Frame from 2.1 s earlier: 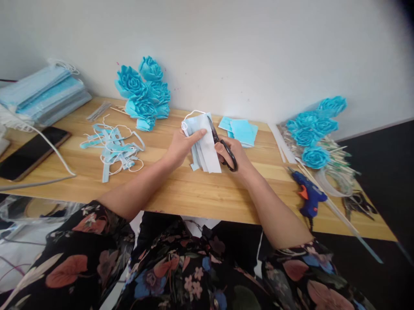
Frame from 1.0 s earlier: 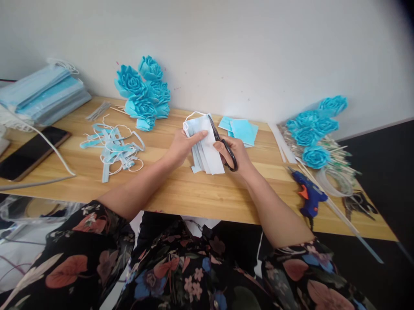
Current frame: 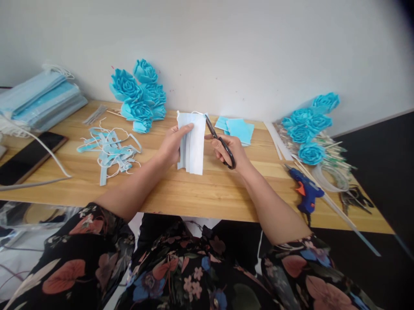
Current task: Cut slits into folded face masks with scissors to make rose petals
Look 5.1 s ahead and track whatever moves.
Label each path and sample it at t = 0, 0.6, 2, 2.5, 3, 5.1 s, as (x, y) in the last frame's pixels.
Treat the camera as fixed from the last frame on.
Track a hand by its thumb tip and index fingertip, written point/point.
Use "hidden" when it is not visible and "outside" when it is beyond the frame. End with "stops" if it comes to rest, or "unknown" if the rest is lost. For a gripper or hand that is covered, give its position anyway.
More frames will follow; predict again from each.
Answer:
white and blue face mask: (192, 143) (189, 140) (199, 138) (198, 131) (203, 146) (182, 117)
black-handled scissors: (219, 141) (215, 143) (238, 130) (237, 131) (237, 133) (246, 167)
left hand: (196, 123)/(193, 128) (198, 125)/(191, 127) (190, 129)/(191, 119) unknown
right hand: (208, 139)/(204, 141) (211, 141)/(199, 143) (224, 128)/(228, 117) (224, 129)/(229, 120) (224, 129)/(230, 120) (242, 159)/(217, 157)

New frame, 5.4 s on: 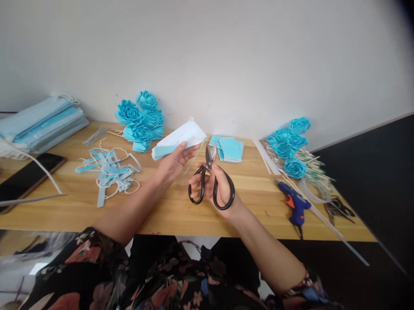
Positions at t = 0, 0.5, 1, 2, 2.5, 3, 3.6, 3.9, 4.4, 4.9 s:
black-handled scissors: (210, 174) (203, 170) (205, 164) (209, 163) (210, 164) (205, 166) (208, 165) (207, 160) stops
left hand: (187, 141)/(190, 142) (188, 140)/(194, 145) (192, 144)/(201, 147) (198, 149)/(201, 151) (197, 149)/(199, 147) (187, 142)/(185, 135) (185, 138)/(185, 135) (187, 143)/(178, 125) (192, 146)/(178, 126) (193, 145)/(183, 126)
right hand: (211, 161)/(197, 167) (201, 155)/(191, 164) (200, 151)/(196, 161) (206, 152)/(200, 165) (207, 153)/(199, 167) (201, 158)/(193, 166) (199, 160)/(195, 165) (197, 155)/(192, 156) (203, 158)/(193, 157) (203, 157)/(195, 159)

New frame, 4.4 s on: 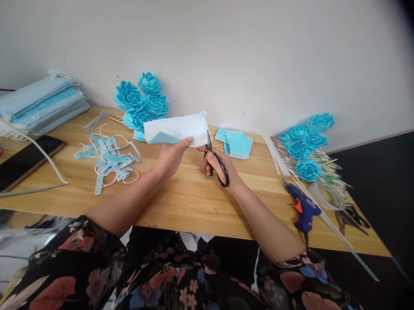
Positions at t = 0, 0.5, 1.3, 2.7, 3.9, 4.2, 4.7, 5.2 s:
left hand: (195, 138)/(181, 114) (196, 137)/(186, 115) (194, 136)/(184, 115) (199, 140)/(193, 122) (200, 142)/(196, 133) (200, 143)/(195, 139) (193, 135)/(189, 125) (194, 138)/(186, 120)
right hand: (206, 152)/(196, 150) (207, 151)/(198, 153) (205, 151)/(198, 155) (206, 153)/(196, 157) (207, 151)/(207, 165) (207, 150)/(206, 165) (206, 152)/(201, 160) (210, 151)/(203, 160)

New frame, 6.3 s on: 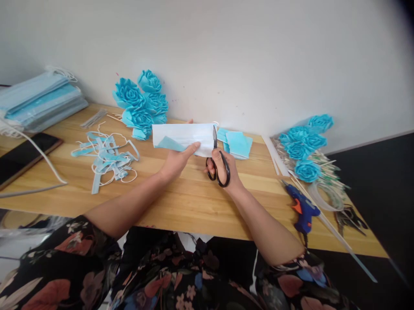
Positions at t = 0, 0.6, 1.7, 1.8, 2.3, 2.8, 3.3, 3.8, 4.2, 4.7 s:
white and blue face mask: (185, 138) (185, 138) (179, 135) (173, 133) (165, 123) (203, 149) (201, 153) (198, 156) (199, 152) (197, 141)
black-handled scissors: (217, 155) (217, 155) (210, 158) (208, 159) (208, 161) (223, 148) (224, 150) (232, 146) (233, 145) (225, 148)
left hand: (200, 141)/(192, 123) (200, 142)/(193, 124) (195, 135)/(195, 130) (194, 135)/(190, 125) (184, 125)/(179, 117) (214, 161)/(208, 157) (195, 134)/(192, 140) (188, 127)/(181, 142) (187, 126)/(179, 141) (182, 121)/(188, 131)
right hand: (213, 148)/(210, 163) (212, 148)/(210, 163) (202, 154)/(199, 157) (200, 155)/(196, 158) (199, 159)/(195, 162) (208, 151)/(211, 142) (212, 150)/(212, 144) (219, 148)/(219, 138) (218, 145)/(220, 139) (210, 149)/(213, 141)

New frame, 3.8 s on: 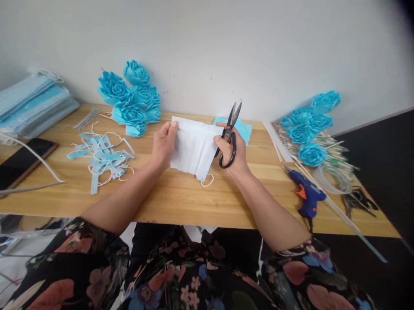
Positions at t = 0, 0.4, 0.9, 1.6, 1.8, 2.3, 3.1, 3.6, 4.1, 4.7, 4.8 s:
white and blue face mask: (194, 148) (195, 144) (192, 133) (198, 127) (196, 132) (196, 127) (184, 122) (198, 130) (195, 124) (192, 136) (195, 140)
left hand: (180, 119)/(176, 135) (179, 118)/(173, 135) (172, 113)/(182, 123) (189, 125)/(186, 128) (177, 117)/(176, 126) (176, 117)/(175, 126) (183, 121)/(183, 121) (191, 129)/(187, 125) (186, 130)/(184, 120) (190, 133)/(189, 126) (193, 136)/(193, 130)
right hand: (215, 138)/(215, 128) (214, 135)/(215, 128) (205, 140)/(209, 131) (207, 139)/(212, 133) (213, 136)/(216, 126) (214, 135)/(214, 125) (213, 132)/(215, 129) (211, 136)/(218, 125) (216, 134)/(222, 120) unknown

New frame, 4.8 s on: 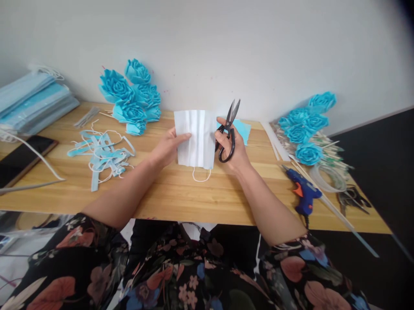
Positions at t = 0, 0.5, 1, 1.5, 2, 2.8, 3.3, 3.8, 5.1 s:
white and blue face mask: (195, 139) (197, 145) (197, 144) (200, 145) (192, 136) (199, 134) (197, 131) (194, 126) (191, 121)
black-handled scissors: (227, 131) (230, 131) (231, 130) (236, 128) (223, 135) (228, 132) (227, 132) (221, 136) (218, 138)
left hand: (193, 134)/(193, 128) (185, 121)/(185, 133) (188, 122)/(186, 132) (189, 124)/(188, 134) (177, 116)/(178, 126) (197, 135)/(197, 132) (188, 126)/(187, 133) (182, 120)/(183, 127) (177, 117)/(177, 125)
right hand: (214, 132)/(215, 120) (215, 133)/(218, 122) (216, 131)/(220, 119) (221, 129)/(228, 113) (209, 137)/(211, 122) (212, 135)/(215, 123) (213, 135)/(217, 122) (207, 138)/(209, 127) (203, 143)/(207, 130)

